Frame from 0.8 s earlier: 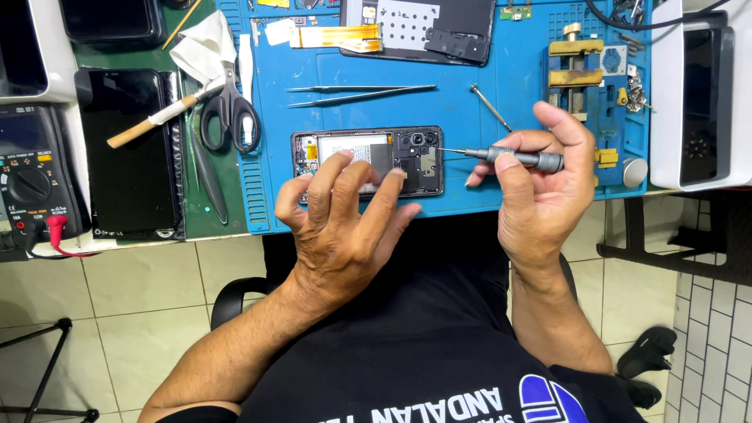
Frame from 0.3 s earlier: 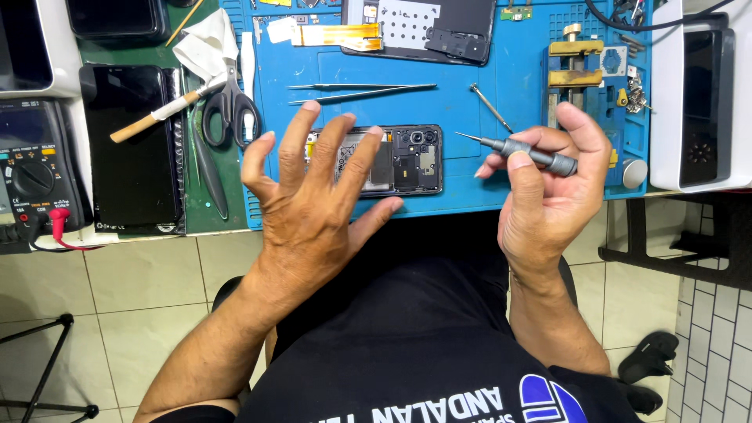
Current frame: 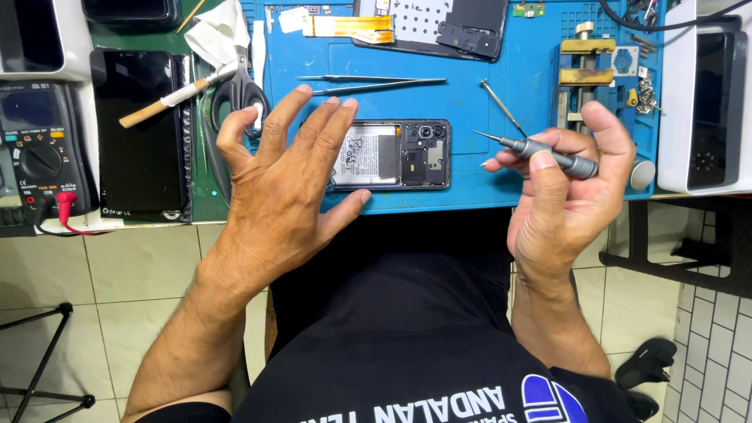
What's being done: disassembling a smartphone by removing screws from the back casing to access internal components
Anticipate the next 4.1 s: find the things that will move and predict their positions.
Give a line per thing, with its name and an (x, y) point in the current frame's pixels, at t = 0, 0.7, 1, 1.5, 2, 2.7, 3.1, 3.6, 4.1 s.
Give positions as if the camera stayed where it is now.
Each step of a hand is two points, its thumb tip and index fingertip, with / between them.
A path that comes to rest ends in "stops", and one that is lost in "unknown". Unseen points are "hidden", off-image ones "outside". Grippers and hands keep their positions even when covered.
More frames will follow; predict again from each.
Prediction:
gray precision screwdriver: (544, 154) (543, 162) (527, 138) outside (479, 3) (505, 181) (502, 181) (501, 181) (503, 187)
left hand: (364, 188)/(347, 106) (362, 185)/(347, 110) (362, 186)/(350, 112) (376, 187)/(351, 111) stops
right hand: (545, 151)/(592, 110) (536, 156)/(593, 110) (511, 135)/(549, 94) outside outside (490, 180)/(517, 142) (488, 180)/(511, 146) (486, 178)/(509, 147) (490, 186)/(512, 152)

